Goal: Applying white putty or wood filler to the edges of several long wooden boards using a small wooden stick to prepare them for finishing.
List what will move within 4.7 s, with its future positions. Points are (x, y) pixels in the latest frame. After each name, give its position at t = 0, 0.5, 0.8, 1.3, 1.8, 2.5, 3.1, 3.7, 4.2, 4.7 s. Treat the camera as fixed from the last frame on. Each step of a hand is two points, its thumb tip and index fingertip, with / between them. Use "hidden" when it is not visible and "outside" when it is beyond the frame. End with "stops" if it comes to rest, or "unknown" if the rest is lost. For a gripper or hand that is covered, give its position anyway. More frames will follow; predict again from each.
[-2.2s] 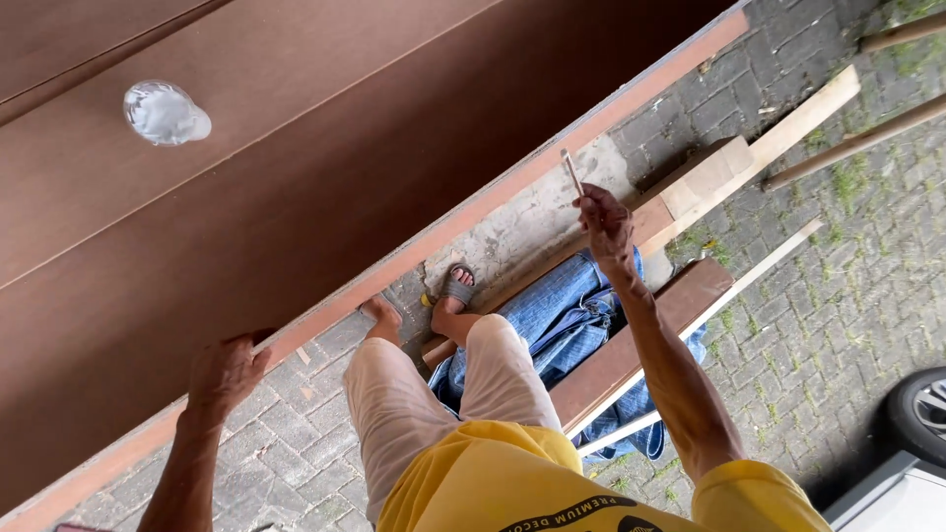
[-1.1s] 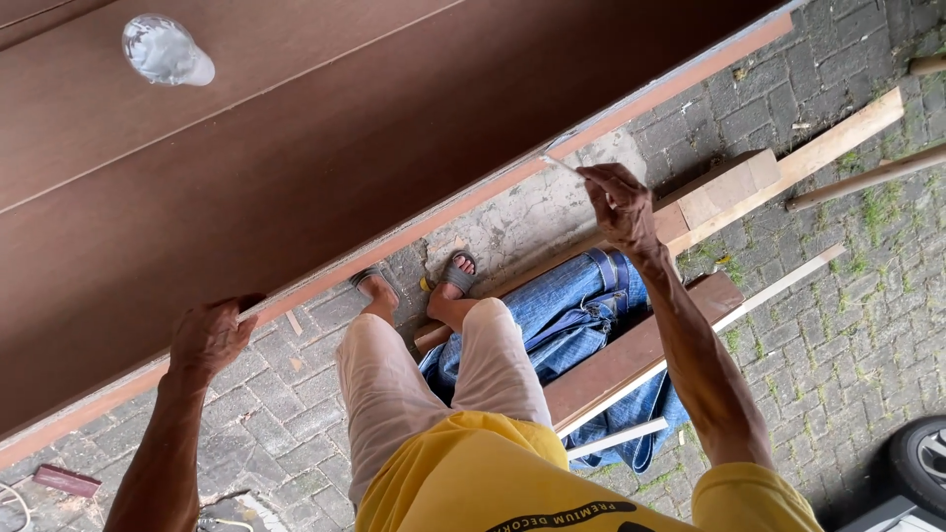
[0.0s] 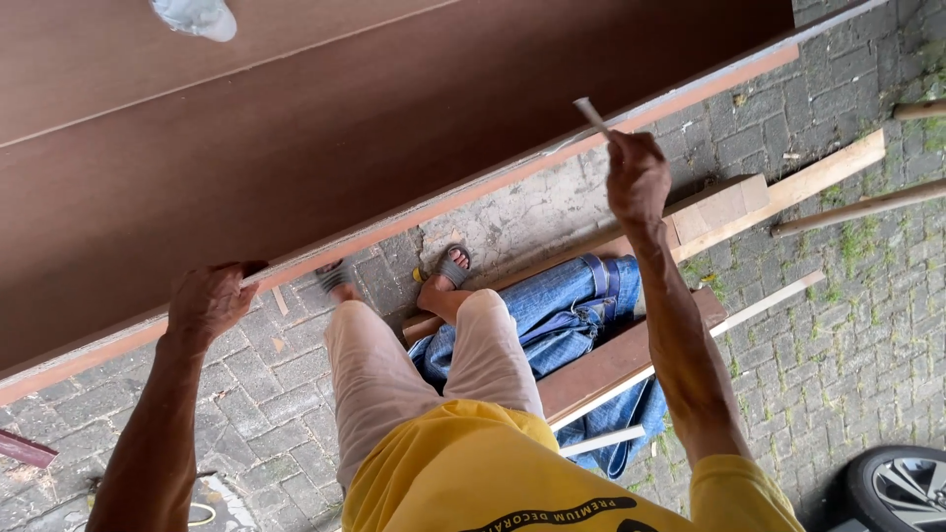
small wooden stick: (597, 121) (540, 151) (497, 214) (505, 181) (489, 179) (373, 248) (296, 296) (339, 233) (250, 305) (216, 322)
long plywood board: (436, 201) (417, 203) (402, 210) (395, 218) (392, 219) (377, 225) (353, 231) (340, 236) (330, 243) (311, 251)
left hand: (255, 284)/(257, 270) (258, 278)/(247, 282) (261, 281)/(252, 282) (272, 277)/(263, 279) (279, 271)/(266, 279) (283, 273)/(279, 279) (288, 271)/(280, 274) (177, 326)/(170, 328) (172, 317)/(167, 317) (171, 327)/(169, 327)
right hand: (610, 140)/(610, 140) (552, 168)/(552, 164) (502, 218)/(493, 215) (511, 208)/(503, 204) (495, 208)/(490, 200) (388, 267)/(382, 262) (315, 310)/(310, 305) (358, 262)/(357, 253) (270, 322)/(271, 312) (236, 332)/(238, 324)

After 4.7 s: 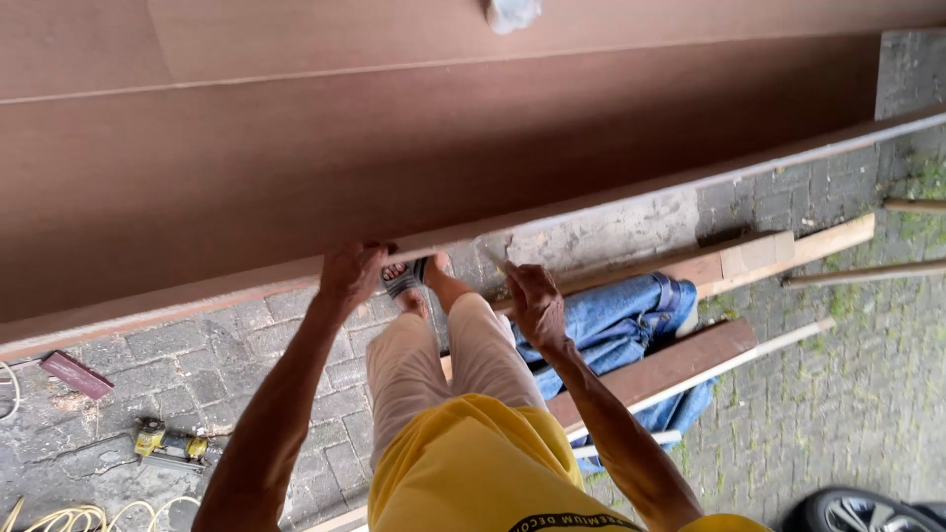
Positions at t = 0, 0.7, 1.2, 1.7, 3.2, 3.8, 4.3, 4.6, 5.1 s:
small wooden stick: (497, 259) (524, 14) (521, 20) (518, 50) (470, 263) (358, 295) (487, 259) (537, 228) (445, 263)
long plywood board: (517, 220) (481, 230) (478, 232) (454, 242) (467, 247) (473, 244) (505, 238) (500, 238) (483, 241)
left hand: (376, 265)/(377, 264) (290, 287)/(315, 275) (289, 289)/(317, 275) (300, 290)/(311, 281) (230, 299)/(221, 299) (230, 293)/(218, 299) (233, 296)/(224, 299) stops
right hand: (518, 269)/(513, 263) (540, 20)/(537, 24) (534, 30)/(530, 35) (528, 69)/(521, 65) (479, 272)/(476, 266) (385, 299)/(379, 294) (503, 273)/(498, 268) (545, 250)/(542, 247) (467, 275)/(467, 279)

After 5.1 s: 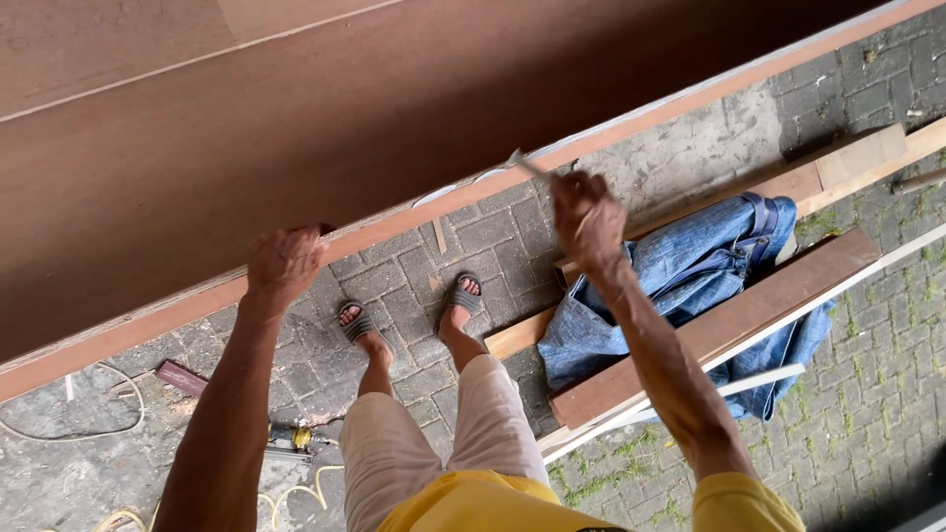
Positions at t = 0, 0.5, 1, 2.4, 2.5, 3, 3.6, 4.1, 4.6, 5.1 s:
small wooden stick: (537, 171) (462, 229) (423, 230) (428, 234) (388, 246) (399, 224) (396, 210) (490, 218) (680, 184) (667, 209)
long plywood board: (569, 148) (537, 164) (490, 183) (477, 185) (476, 184) (468, 183) (460, 190) (494, 182) (526, 189) (480, 222)
left hand: (322, 247)/(318, 247) (320, 249)/(319, 254) (167, 317)/(157, 316) (155, 322)/(148, 322) (156, 322)/(150, 321) (160, 316)/(150, 317) (162, 313)/(163, 308) (161, 321)/(145, 316) (178, 370)/(196, 317) (186, 367)/(208, 330)
right hand: (564, 178)/(562, 185) (486, 235)/(478, 233) (442, 243)/(438, 237) (440, 241)/(436, 249) (414, 256)/(409, 256) (417, 243)/(410, 244) (409, 232)/(406, 225) (465, 227)/(462, 231) (694, 186)/(653, 164) (698, 208)/(648, 198)

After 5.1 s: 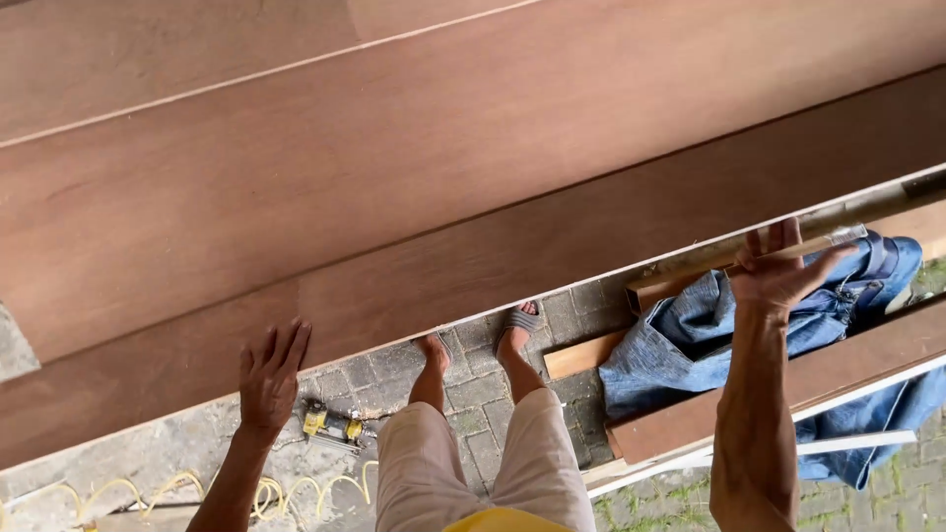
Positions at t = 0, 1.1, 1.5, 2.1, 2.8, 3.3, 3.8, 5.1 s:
small wooden stick: (810, 245) hidden hidden (553, 332) (617, 375) (698, 340) (719, 324) (525, 270)
long plywood board: (569, 236) (476, 195) (496, 195) (464, 185) (435, 171) stops
left hand: (280, 357)/(305, 323) (366, 290)/(372, 264) (388, 277)/(393, 257) (278, 323)/(298, 302) (365, 301)/(347, 246) outside outside (389, 365)/(384, 345)

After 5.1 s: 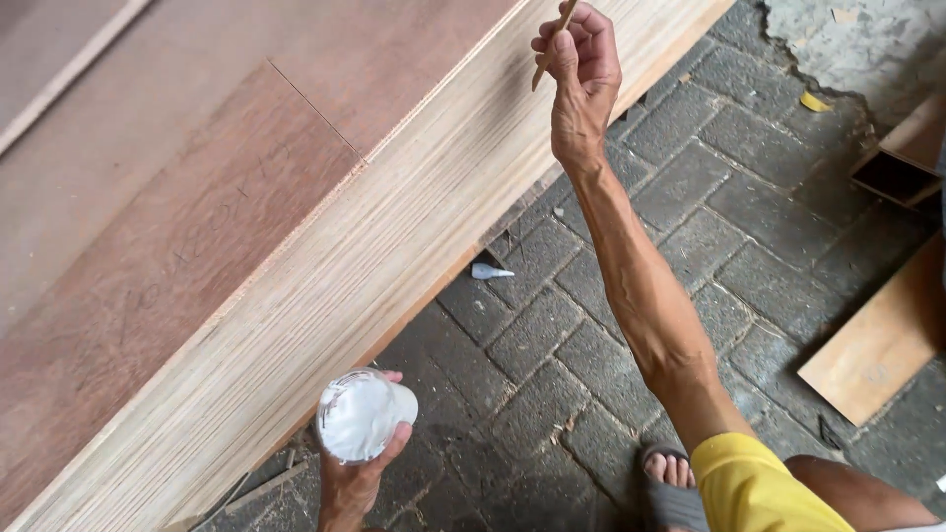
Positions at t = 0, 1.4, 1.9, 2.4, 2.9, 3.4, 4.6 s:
small wooden stick: (553, 44) (477, 99) (484, 76) (487, 63) (436, 107) (372, 420) (438, 251)
plastic cup of white putty: (364, 415) (326, 436) (291, 487) (265, 519) (254, 525) (318, 437) (276, 520)
left hand: (408, 425)/(385, 383) (362, 449)/(331, 390) (327, 495)/(301, 433) (304, 527)/(278, 462) outside/(263, 467) (352, 441)/(287, 421) (340, 520)/(260, 490)
right hand: (563, 33)/(565, 10) (507, 118)/(498, 99) (500, 119)/(488, 108) (493, 121)/(487, 100) (444, 161)/(443, 145) (415, 419)/(402, 414) (443, 292)/(437, 271)

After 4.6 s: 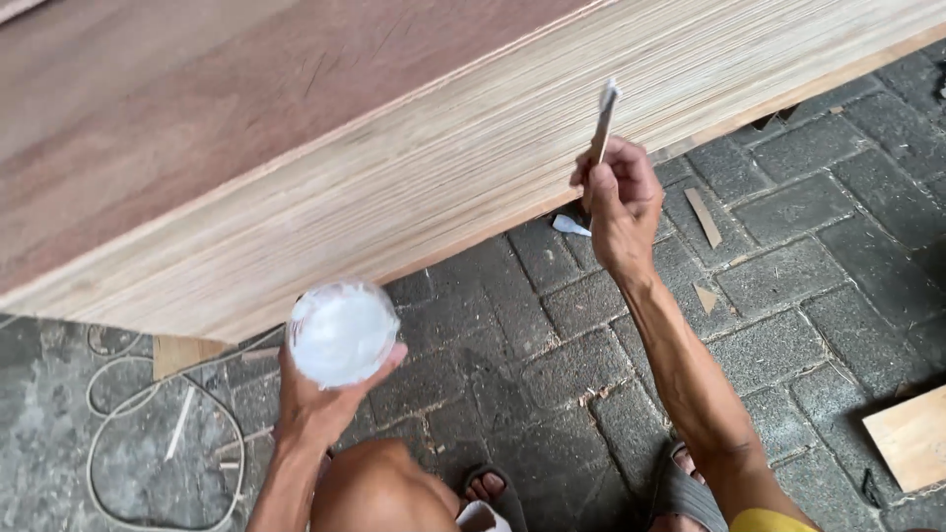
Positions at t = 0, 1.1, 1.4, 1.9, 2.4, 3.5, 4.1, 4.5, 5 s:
small wooden stick: (603, 127) (515, 94) (621, 5) (481, 103) (574, 34) (470, 89) (363, 221) (428, 190) (550, 62)
plastic cup of white putty: (341, 335) (331, 352) (331, 344) (329, 352) (321, 358) (294, 378) (260, 360) (241, 445) outside
left hand: (403, 355)/(329, 308) (380, 365)/(325, 336) (376, 364)/(315, 325) (374, 370)/(310, 337) (365, 377)/(302, 341) (344, 396)/(277, 357) (304, 357)/(238, 354) (285, 411)/(218, 447) (190, 499)/outside
right hand: (592, 168)/(587, 152) (544, 129)/(547, 111) (633, 54)/(636, 51) (509, 133)/(504, 115) (573, 90)/(574, 74) (464, 143)/(472, 130) (399, 215)/(389, 206) (441, 209)/(444, 190) (561, 95)/(569, 100)

